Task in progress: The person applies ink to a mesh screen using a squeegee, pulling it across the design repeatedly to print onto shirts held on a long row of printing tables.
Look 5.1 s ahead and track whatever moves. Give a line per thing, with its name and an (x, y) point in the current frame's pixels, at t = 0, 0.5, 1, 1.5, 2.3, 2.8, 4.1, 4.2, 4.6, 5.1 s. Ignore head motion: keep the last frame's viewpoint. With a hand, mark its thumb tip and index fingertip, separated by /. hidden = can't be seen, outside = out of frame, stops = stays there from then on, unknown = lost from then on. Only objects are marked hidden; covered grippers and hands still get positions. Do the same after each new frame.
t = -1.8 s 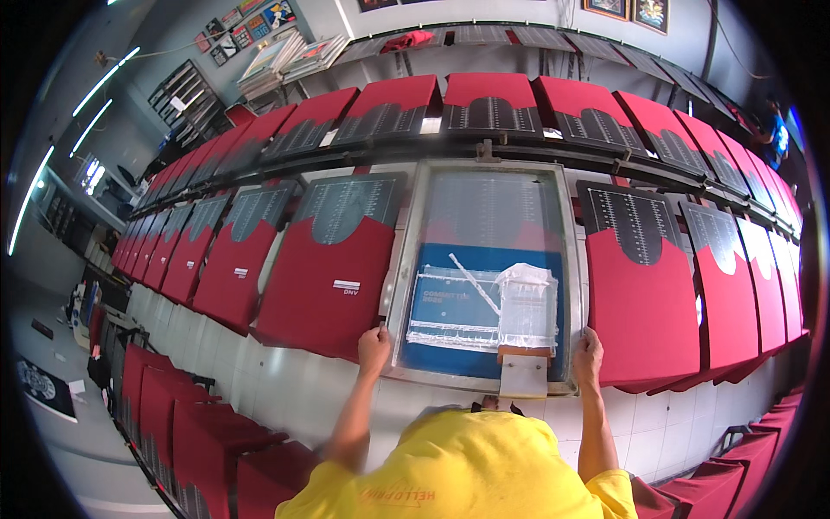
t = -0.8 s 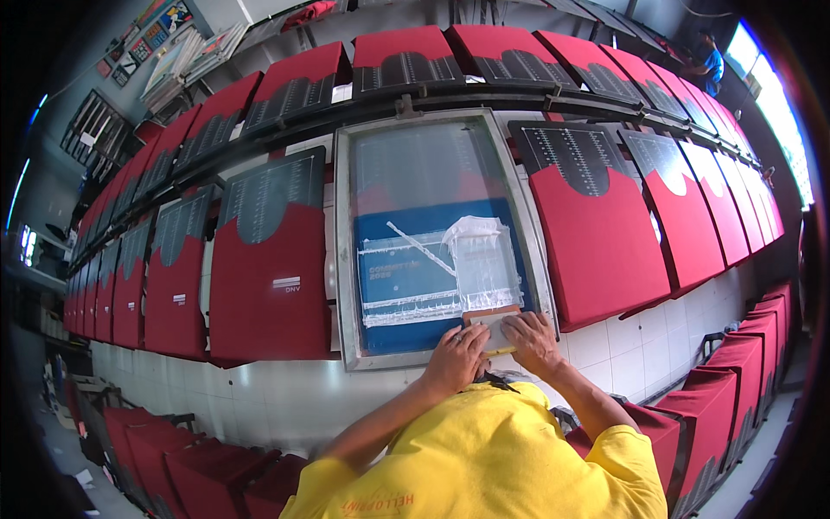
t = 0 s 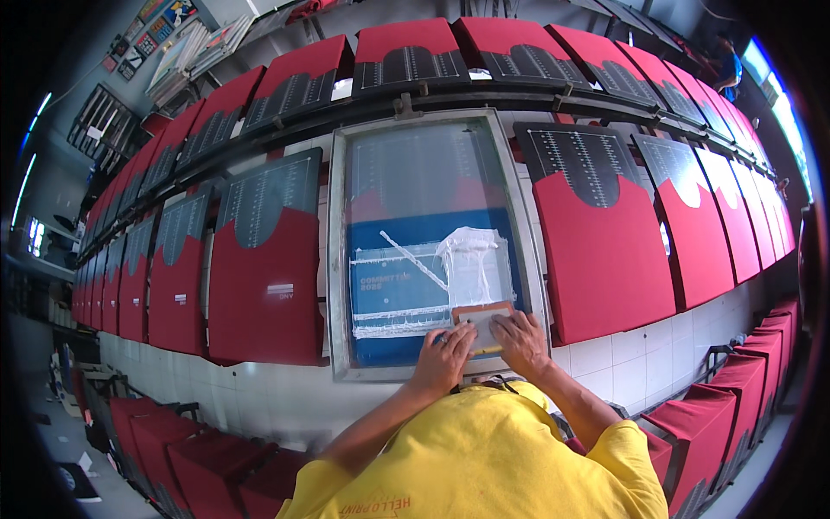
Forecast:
metal-framed blue mesh printing screen: (431, 236) (431, 236) (431, 236) (428, 234) (428, 227) (454, 224) (564, 221) stops
squeegee with metal handle and orange blade: (484, 327) (471, 253) (477, 336) (471, 339) (471, 339) (471, 339) (471, 339) (471, 339) (471, 339) (597, 316)
left hand: (466, 353)/(475, 332) (457, 266)/(464, 251) (465, 375)/(474, 353) (371, 332)/(358, 315) (318, 320)/(321, 329) (328, 329)/(340, 328) (489, 314)/(492, 326) (490, 314)/(493, 326) (487, 320)/(482, 332) (548, 336)/(542, 330)
right hand: (503, 337)/(495, 326) (495, 259)/(491, 251) (495, 369)/(494, 342) (537, 320)/(544, 298) (538, 303)/(538, 291) (571, 309)/(571, 293) (654, 286)/(651, 272) (654, 285)/(651, 272) (650, 288)/(650, 275) (650, 331)/(651, 306)

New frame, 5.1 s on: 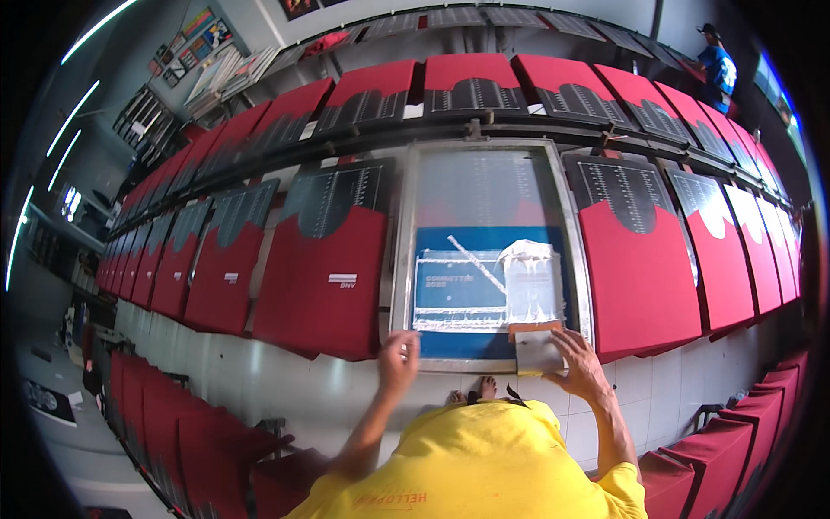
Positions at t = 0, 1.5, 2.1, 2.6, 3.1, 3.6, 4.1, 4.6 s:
squeegee with metal handle and orange blade: (538, 348) (533, 296) (533, 329) (529, 265) (532, 308) (534, 325) (528, 255) (530, 332)
left hand: (417, 342)/(417, 338) (513, 376)/(508, 398) (513, 355)/(514, 350) (523, 270)/(530, 257) (523, 320)/(531, 303) (526, 331)/(534, 314) (523, 254)/(527, 245) (521, 347)/(532, 327)
right hand: (557, 363)/(558, 335) (554, 304)/(552, 288) (552, 340)/(551, 321) (550, 276)/(549, 263) (553, 317)/(548, 302) (557, 328)/(552, 314) (552, 261)/(548, 253) (553, 338)/(549, 326)

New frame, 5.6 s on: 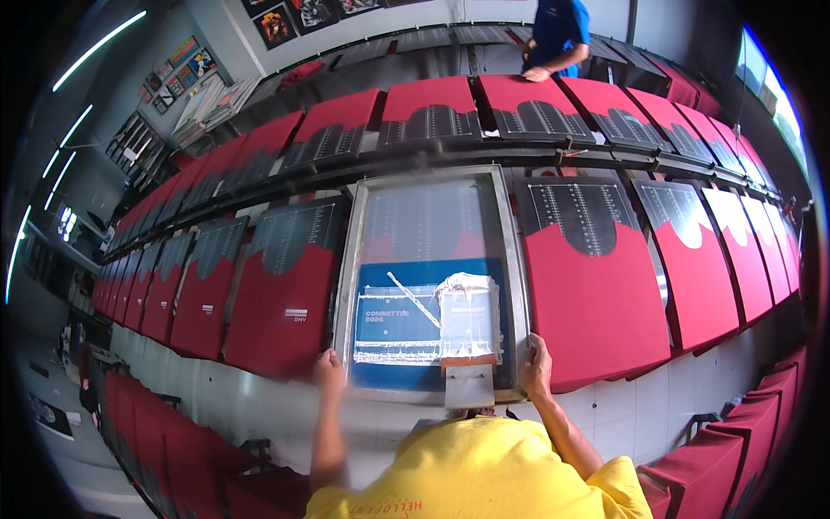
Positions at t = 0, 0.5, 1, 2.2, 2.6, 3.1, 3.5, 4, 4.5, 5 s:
metal-framed blue mesh printing screen: (429, 278) (431, 278) (431, 276) (551, 271) (588, 270) (583, 266) (578, 268) stops
left hand: (331, 350)/(329, 349) (330, 348)/(333, 358) (329, 347)/(332, 360) (443, 356)/(448, 365) (500, 350)/(502, 363) (497, 347)/(496, 354) (491, 349)/(490, 360) (494, 346)/(491, 353) (497, 364)/(492, 371) (488, 363)/(483, 368)
right hand: (528, 350)/(531, 337) (532, 345)/(532, 335) (532, 343)/(532, 333) (637, 336)/(638, 325) (665, 325)/(663, 316) (660, 323)/(659, 313) (655, 325)/(655, 314) (660, 318)/(659, 309) (660, 326)/(658, 318) (653, 327)/(651, 319)

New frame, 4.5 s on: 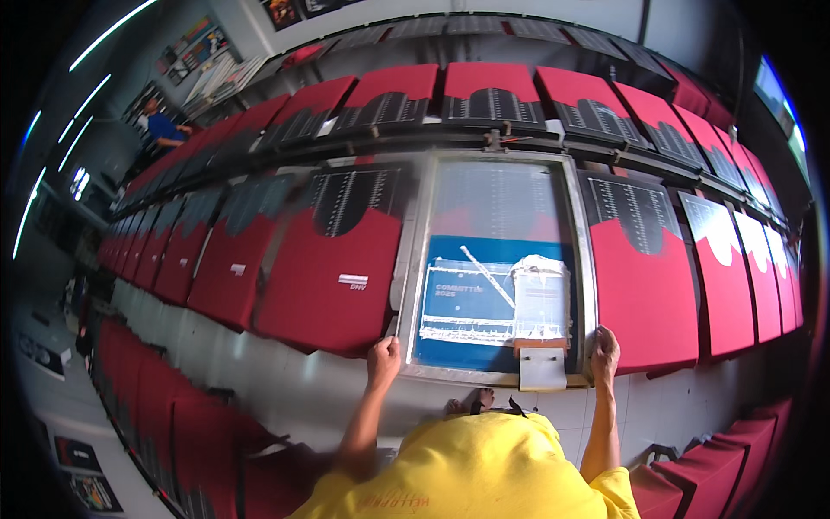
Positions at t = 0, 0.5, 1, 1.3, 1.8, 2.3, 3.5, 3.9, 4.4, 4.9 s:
squeegee with metal handle and orange blade: (542, 363) (542, 363) (542, 363) (542, 363) (542, 363) (544, 344) (540, 336) (539, 304) (538, 342) (540, 302)
left hand: (396, 337)/(394, 344) (387, 335)/(386, 339) (384, 337)/(380, 348) (383, 335)/(380, 347) (436, 373)/(442, 377) (505, 390)/(509, 402) (498, 398)/(498, 399) (523, 316)/(533, 301) (524, 356)/(534, 338) (523, 314)/(534, 298)
right hand: (599, 335)/(599, 326) (590, 334)/(590, 326) (587, 339)/(588, 328) (586, 338)/(587, 328) (560, 377)/(564, 352) (559, 357)/(560, 338) (554, 353)/(554, 333) (555, 317)/(551, 302) (554, 355)/(550, 337) (553, 319)/(552, 302)

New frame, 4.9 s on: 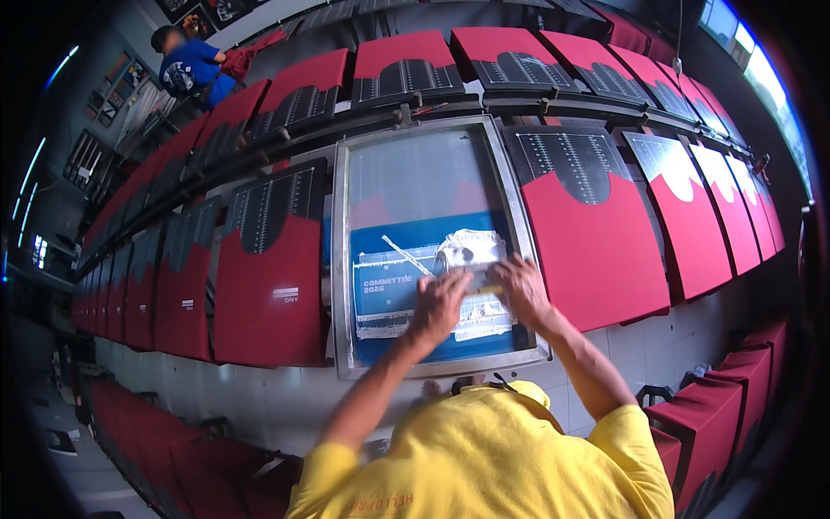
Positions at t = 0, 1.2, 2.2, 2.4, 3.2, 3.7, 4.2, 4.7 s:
squeegee with metal handle and orange blade: (480, 279) (482, 341) (486, 348) stops
left hand: (462, 296)/(470, 278) (467, 366)/(476, 346) (331, 329)/(333, 343) (324, 329)/(327, 345) (341, 326)/(345, 333) (339, 324)/(342, 336) (334, 324)/(339, 327) (340, 322)/(341, 326)
right hand: (498, 294)/(493, 276) (500, 357)/(494, 336) (541, 306)/(542, 296) (541, 307)/(542, 294) (549, 320)/(550, 302) stops

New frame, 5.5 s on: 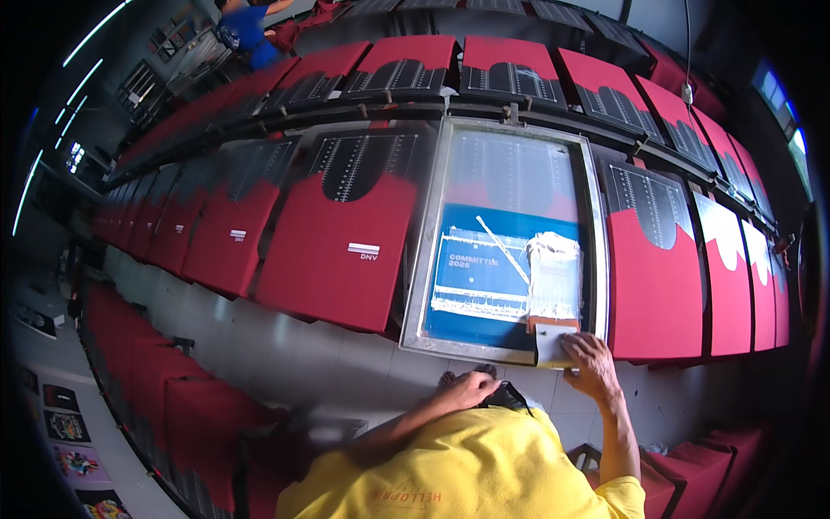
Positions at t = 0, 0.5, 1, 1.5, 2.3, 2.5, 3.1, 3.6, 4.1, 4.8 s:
squeegee with metal handle and orange blade: (555, 343) (560, 294) (550, 262) (547, 319) (547, 317) (547, 312) (546, 324) (551, 243) (543, 333) (543, 344)
left hand: (497, 382)/(492, 386) (518, 365)/(524, 380) (515, 365)/(513, 382) (521, 371)/(520, 375) (537, 327)/(552, 308) (538, 325)/(548, 309) (539, 334)/(549, 317) (546, 239)/(547, 234) (533, 348)/(546, 331) (436, 306)/(423, 291)
right hand: (569, 370)/(566, 342) (576, 310)/(578, 292) (571, 271)/(571, 259) (564, 336)/(566, 316) (566, 326)/(566, 312) (565, 323)/(563, 310) (564, 333)/(564, 318) (570, 251)/(569, 241) (560, 347)/(559, 328) (593, 329)/(604, 312)

